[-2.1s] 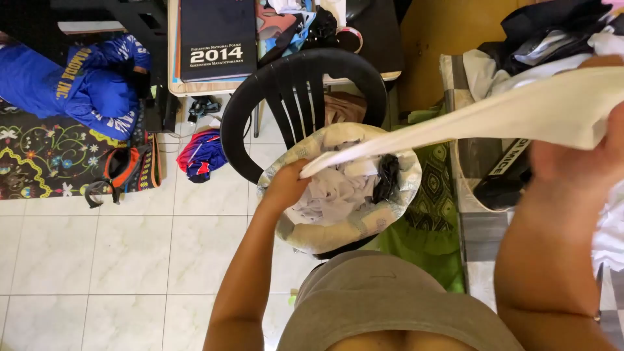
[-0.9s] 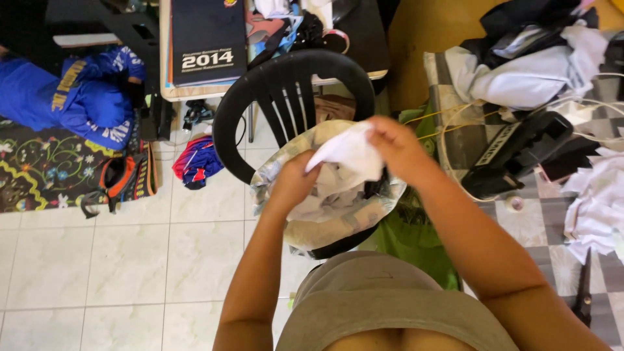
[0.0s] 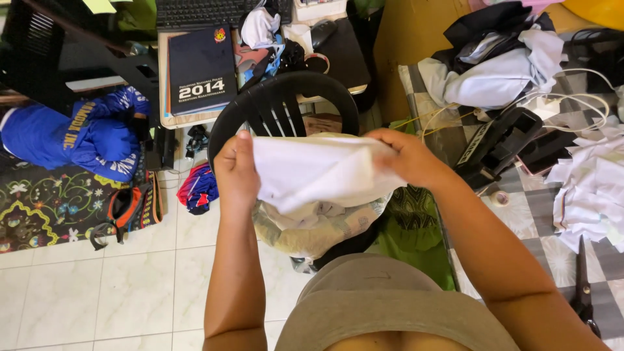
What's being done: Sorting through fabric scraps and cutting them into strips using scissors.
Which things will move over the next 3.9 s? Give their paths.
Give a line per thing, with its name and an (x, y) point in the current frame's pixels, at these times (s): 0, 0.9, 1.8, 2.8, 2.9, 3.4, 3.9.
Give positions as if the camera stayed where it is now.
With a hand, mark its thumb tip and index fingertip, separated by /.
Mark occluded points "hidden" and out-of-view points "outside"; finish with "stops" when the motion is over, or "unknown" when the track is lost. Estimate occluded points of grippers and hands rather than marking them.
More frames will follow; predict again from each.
wide white fabric scrap: (317, 173) (313, 183) (313, 190) hidden hidden hidden hidden
left hand: (243, 136)/(254, 161) (212, 148)/(218, 145) (297, 160)/(297, 133) (304, 186)/(301, 190) (299, 178)/(296, 181) (342, 211)/(342, 209) (287, 185)/(284, 189)
right hand: (372, 160)/(366, 141) (400, 102)/(394, 108) (341, 236)/(334, 229) (331, 203)/(332, 200) (331, 207)/(334, 205) (329, 154)/(322, 143) (329, 190)/(331, 192)

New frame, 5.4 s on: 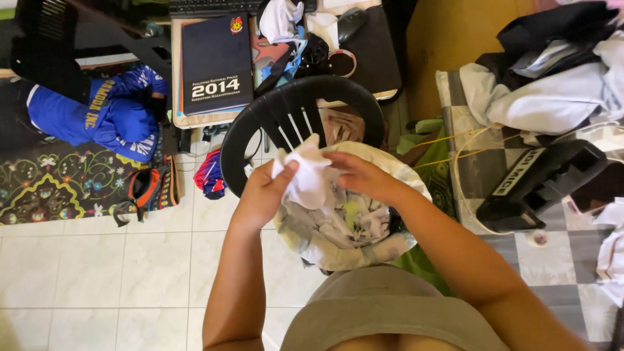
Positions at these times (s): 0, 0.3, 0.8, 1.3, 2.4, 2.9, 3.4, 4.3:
white fabric scrap: (306, 174) (326, 178) (393, 170) (490, 208) (513, 237) hidden hidden hidden
left hand: (298, 164)/(298, 178) (278, 161)/(297, 168) (293, 183)/(294, 152) (331, 174)/(328, 175) (371, 217)/(368, 204) (345, 185)/(347, 182) (330, 162)/(333, 160) (360, 174)/(363, 171)
right hand: (338, 181)/(329, 154) (371, 163)/(368, 175) (471, 142)/(462, 152) (505, 205)/(511, 190) (519, 203)/(525, 194) unknown

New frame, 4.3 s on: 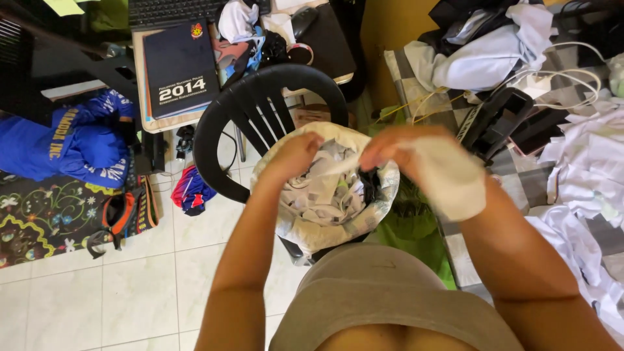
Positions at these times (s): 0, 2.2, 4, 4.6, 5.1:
white fabric scrap: (439, 171) (623, 301) hidden hidden hidden
long white fabric scrap: hidden hidden (467, 230) (537, 197) hidden
left hand: (319, 140)/(323, 140) (337, 168)/(336, 166) (336, 163)/(337, 159) (465, 177)/(493, 160) (335, 157)/(330, 157)
right hand: (379, 152)/(375, 169) outside outside (591, 218)/(567, 212) unknown

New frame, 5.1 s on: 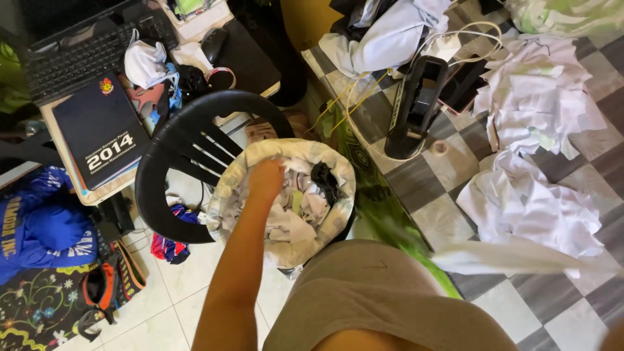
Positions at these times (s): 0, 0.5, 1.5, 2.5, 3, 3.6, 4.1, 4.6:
narrow white fabric strip: hidden (265, 119) (567, 170) hidden hidden hidden hidden hidden
white fabric scrap with dark stripe: hidden hidden hidden hidden (267, 202) (273, 188) (290, 184) (304, 184)
left hand: (285, 169)/(281, 170) (249, 99)/(259, 113) (329, 199)/(330, 181) (302, 190)/(300, 168) (255, 196)/(256, 196) (223, 179)/(237, 173) (282, 176)/(274, 162) (285, 173)/(273, 156)

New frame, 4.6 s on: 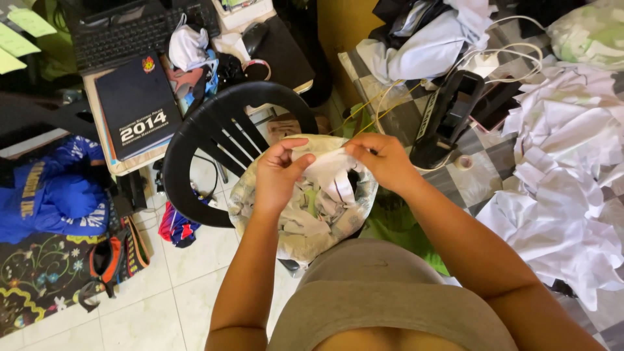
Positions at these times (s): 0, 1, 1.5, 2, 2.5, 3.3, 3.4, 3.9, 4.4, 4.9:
white fabric scrap with dark stripe: (330, 172) (392, 176) (568, 203) (576, 194) hidden hidden hidden hidden hidden hidden
small white fabric scrap: hidden hidden hidden hidden hidden (341, 169) (366, 182) (511, 235) outside outside
bunch of white fabric scraps: (551, 232) (551, 232) (551, 232) (551, 232) (551, 232) (551, 232) (551, 232) (551, 232) (583, 231) outside
left hand: (313, 159)/(304, 141) (294, 146)/(310, 135) (338, 180)/(335, 181) (303, 159)/(305, 162) (323, 180)/(326, 184) (340, 153)/(365, 152) (369, 163)/(387, 165) (475, 212)/(481, 210) (562, 268)/(590, 218) outside
right hand: (348, 149)/(346, 149) (486, 117)/(484, 95) (588, 175)/(587, 158) (620, 165)/(622, 151) (472, 164)/(463, 150) (393, 180)/(388, 147) (360, 198)/(362, 152) (560, 255)/(555, 242) outside outside

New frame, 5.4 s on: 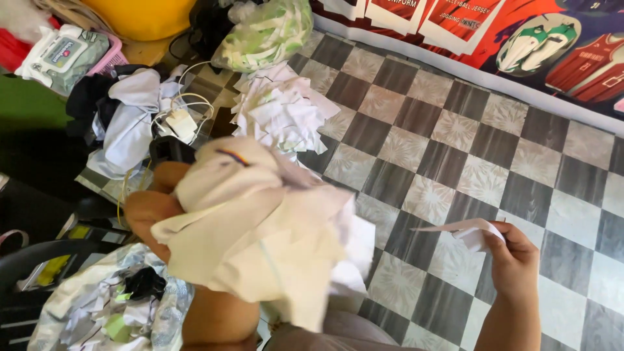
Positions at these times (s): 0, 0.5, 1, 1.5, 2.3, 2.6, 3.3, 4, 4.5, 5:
small white fabric scrap: (468, 232) (322, 115) (248, 136) hidden hidden hidden hidden hidden hidden hidden
bunch of white fabric scraps: (268, 229) (264, 241) (121, 168) stops
left hand: (266, 206)/(256, 188) (291, 254)/(285, 218) (239, 237)/(237, 217) (225, 226)/(226, 209) (226, 230)/(231, 212) (223, 230)/(228, 215) (224, 229)/(231, 218) stops
right hand: (489, 232)/(484, 228) (331, 103)/(330, 109) (249, 142)/(246, 142) (232, 132)/(239, 121) (201, 145)/(220, 120) (196, 146)/(221, 118) (225, 147)/(223, 134) (242, 163)/(235, 159) (274, 178)/(271, 171) (242, 177)/(242, 168)

